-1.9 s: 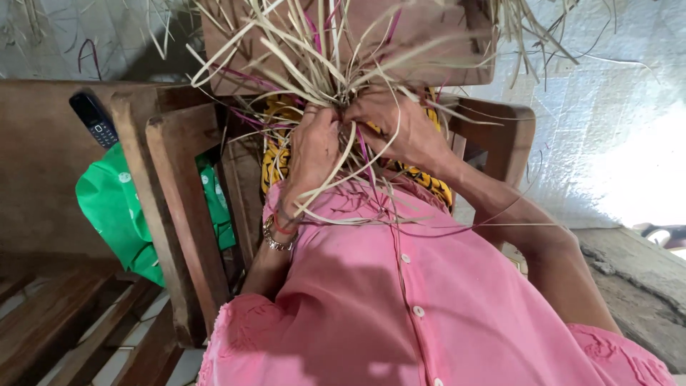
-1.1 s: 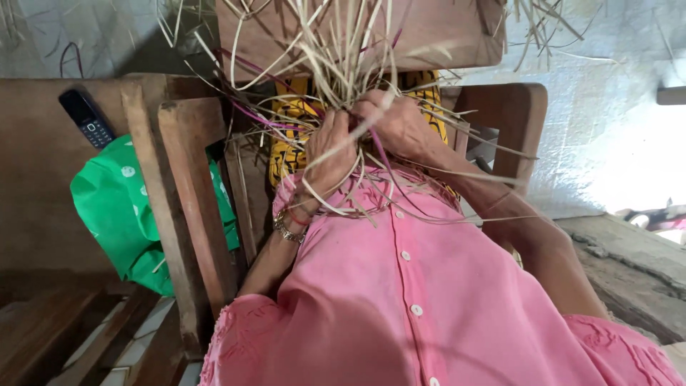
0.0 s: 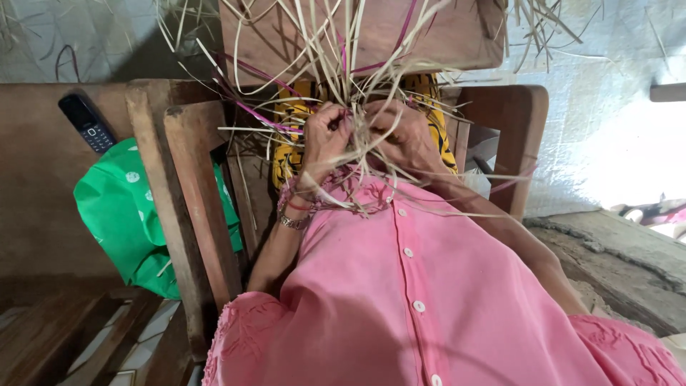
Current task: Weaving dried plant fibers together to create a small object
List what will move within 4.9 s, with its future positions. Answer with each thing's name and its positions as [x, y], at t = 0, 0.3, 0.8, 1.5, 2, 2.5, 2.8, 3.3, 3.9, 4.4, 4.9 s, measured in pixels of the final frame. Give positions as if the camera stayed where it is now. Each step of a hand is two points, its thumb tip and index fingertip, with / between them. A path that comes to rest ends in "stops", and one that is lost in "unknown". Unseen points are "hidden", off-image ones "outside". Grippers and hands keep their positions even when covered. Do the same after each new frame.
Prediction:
woven piece of tan and purple fiber strips: [355, 112] [360, 117] [363, 119] [359, 132] [363, 131] [366, 133] [361, 132] [374, 140] [375, 142] [364, 122] [360, 128]
left hand: [351, 121]/[353, 123] [351, 119]/[354, 126] [364, 138]/[358, 146] [351, 138]/[345, 133] [362, 140]/[355, 142] [365, 142]/[353, 133] [371, 148]/[357, 134] [378, 148]/[368, 144] [367, 139]/[367, 139] [342, 127]/[347, 132] [353, 143]/[354, 133]
right hand: [365, 131]/[363, 128] [368, 134]/[369, 125] [371, 115]/[371, 117] [370, 151]/[370, 151] [405, 171]/[405, 184] [367, 153]/[375, 146] [358, 172]/[372, 170] [348, 188]/[332, 190] [349, 191]/[343, 187] [371, 144]/[362, 133] [361, 147]/[359, 139]

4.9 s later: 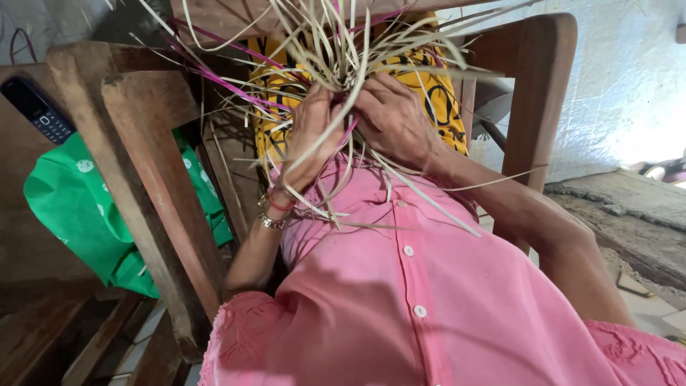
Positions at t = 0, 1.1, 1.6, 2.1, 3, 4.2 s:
woven piece of tan and purple fiber strips: [347, 88] [350, 90] [355, 94] [357, 94] [347, 98] [357, 101]
left hand: [342, 109]/[342, 97] [346, 101]/[351, 99] [347, 104]/[350, 110] [351, 109]/[348, 126] [350, 105]/[356, 104] [345, 100]/[352, 100]
right hand: [349, 109]/[346, 99] [356, 102]/[361, 101] [360, 109]/[361, 114] [376, 71]/[373, 81] [356, 103]/[354, 88] [341, 174]/[334, 170]

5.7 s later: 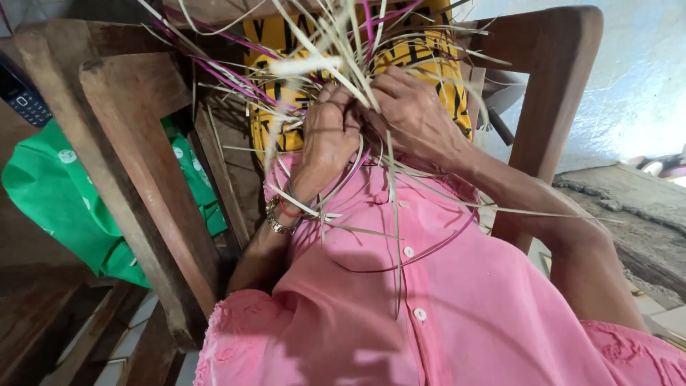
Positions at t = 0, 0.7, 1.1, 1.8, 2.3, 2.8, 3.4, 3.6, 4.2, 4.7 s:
woven piece of tan and purple fiber strips: [360, 92] [359, 89] [356, 85] [353, 84] [349, 84] [350, 85] [366, 98] [367, 99] [360, 101] [352, 93]
left hand: [349, 113]/[356, 93] [351, 107]/[353, 100] [346, 114]/[347, 94] [348, 93]/[354, 92] [350, 103]/[352, 102] [357, 109]/[358, 99] [358, 94]/[353, 106] [360, 107]/[356, 110] [348, 112]/[354, 102] [348, 106]/[353, 94]
right hand: [362, 103]/[367, 101] [370, 116]/[368, 107] [370, 96]/[363, 92] [362, 97]/[362, 100] [368, 92]/[361, 88] [346, 114]/[364, 99] [330, 184]/[332, 164] [339, 184]/[333, 170] [384, 107]/[372, 99] [354, 113]/[353, 104]

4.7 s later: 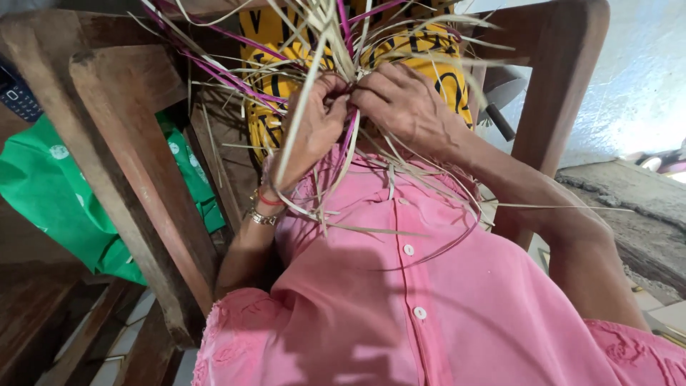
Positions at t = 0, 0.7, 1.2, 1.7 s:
left hand: [349, 99]/[353, 87] [349, 99]/[348, 101] [352, 109]/[356, 104] [356, 107]/[358, 104]
right hand: [355, 106]/[353, 97] [370, 90]/[351, 82] [368, 106]/[366, 107] [368, 85]/[368, 82]

